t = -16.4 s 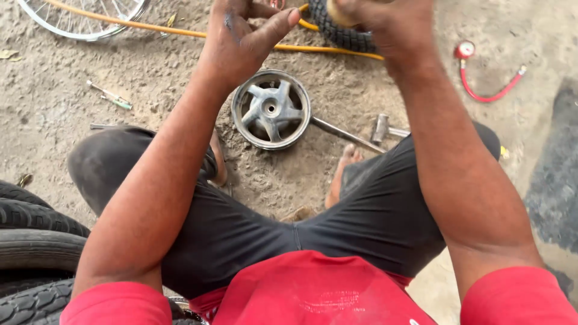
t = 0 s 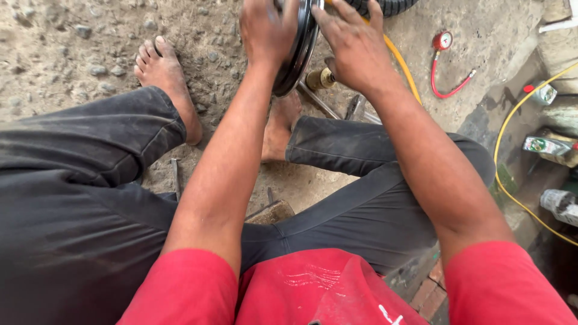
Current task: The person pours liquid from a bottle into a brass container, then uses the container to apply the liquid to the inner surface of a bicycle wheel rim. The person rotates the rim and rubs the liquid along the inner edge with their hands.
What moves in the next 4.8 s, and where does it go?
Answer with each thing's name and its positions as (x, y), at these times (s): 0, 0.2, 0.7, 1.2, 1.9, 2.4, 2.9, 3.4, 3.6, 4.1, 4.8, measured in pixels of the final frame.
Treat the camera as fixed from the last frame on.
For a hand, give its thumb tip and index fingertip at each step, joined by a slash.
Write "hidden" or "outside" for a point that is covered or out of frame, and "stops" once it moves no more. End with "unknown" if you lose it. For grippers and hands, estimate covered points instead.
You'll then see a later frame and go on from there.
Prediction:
small metal wheel rim: (296, 43) (287, 26) (296, 29) (296, 29) (293, 34) (291, 28) (290, 16) (291, 14) (290, 17) (288, 23) (287, 25)
left hand: outside/(281, 4) (287, 25)/(274, 27) outside/(284, 19) outside/(287, 18) (286, 27)/(277, 43) (288, 15)/(279, 34) (286, 14)/(275, 25) outside/(275, 20) outside/(275, 25) (285, 7)/(272, 32) (283, 12)/(269, 37)
right hand: (337, 51)/(319, 7) (329, 23)/outside (331, 34)/outside (332, 37)/outside (322, 25)/outside (328, 28)/outside (326, 35)/outside (312, 44)/outside (325, 24)/outside (321, 23)/outside (319, 26)/outside

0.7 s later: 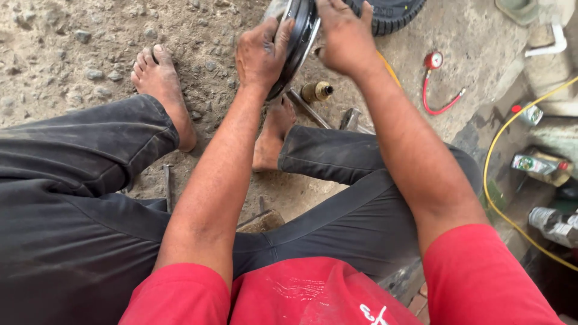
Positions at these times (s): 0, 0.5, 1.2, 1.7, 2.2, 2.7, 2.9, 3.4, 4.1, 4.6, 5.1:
small metal wheel rim: (293, 43) (292, 43) (289, 48) (287, 42) (287, 31) (288, 29) (287, 32) (285, 38) (284, 40) (283, 45) (283, 38)
left hand: (294, 11)/(281, 34) (296, 12)/(284, 32) (282, 42)/(273, 56) (284, 30)/(276, 47) (282, 29)/(272, 39) (286, 7)/(272, 34) (286, 13)/(272, 38) (282, 22)/(269, 45) (280, 27)/(266, 50) (271, 51)/(258, 67) (269, 44)/(257, 59)
right hand: (326, 49)/outside (327, 53)/(315, 1) (319, 41)/outside (323, 44)/outside (322, 51)/outside (308, 58)/(307, 11) (321, 40)/outside (317, 39)/outside (315, 41)/outside (309, 47)/outside (306, 54)/(304, 1)

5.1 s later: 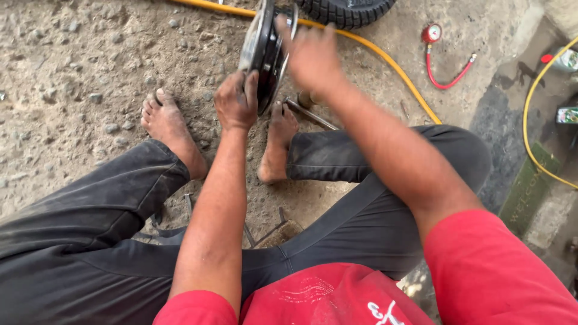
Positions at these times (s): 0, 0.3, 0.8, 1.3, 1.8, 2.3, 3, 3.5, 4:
small metal wheel rim: (269, 54) (269, 52) (260, 45) (266, 54) (269, 54) (268, 58) (269, 56) stops
left hand: (255, 64)/(249, 79) (261, 40)/(255, 54) (249, 30)/(246, 53) (256, 28)/(248, 55) (261, 31)/(251, 58) (259, 40)/(249, 68) (262, 32)/(249, 59) (261, 39)/(252, 63) (263, 35)/(256, 59)
right hand: (295, 63)/(281, 14) (287, 59)/(272, 14) (276, 65)/(265, 20) (287, 63)/(284, 21) (295, 60)/(293, 14) (298, 53)/(293, 4) (286, 67)/(288, 25) (295, 59)/(282, 11) (286, 75)/(277, 29)

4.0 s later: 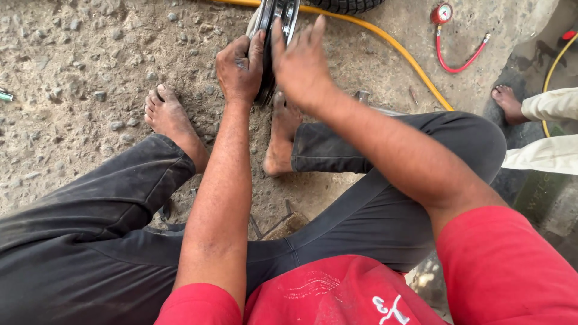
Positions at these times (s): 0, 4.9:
right hand: (289, 65)/(277, 17) outside

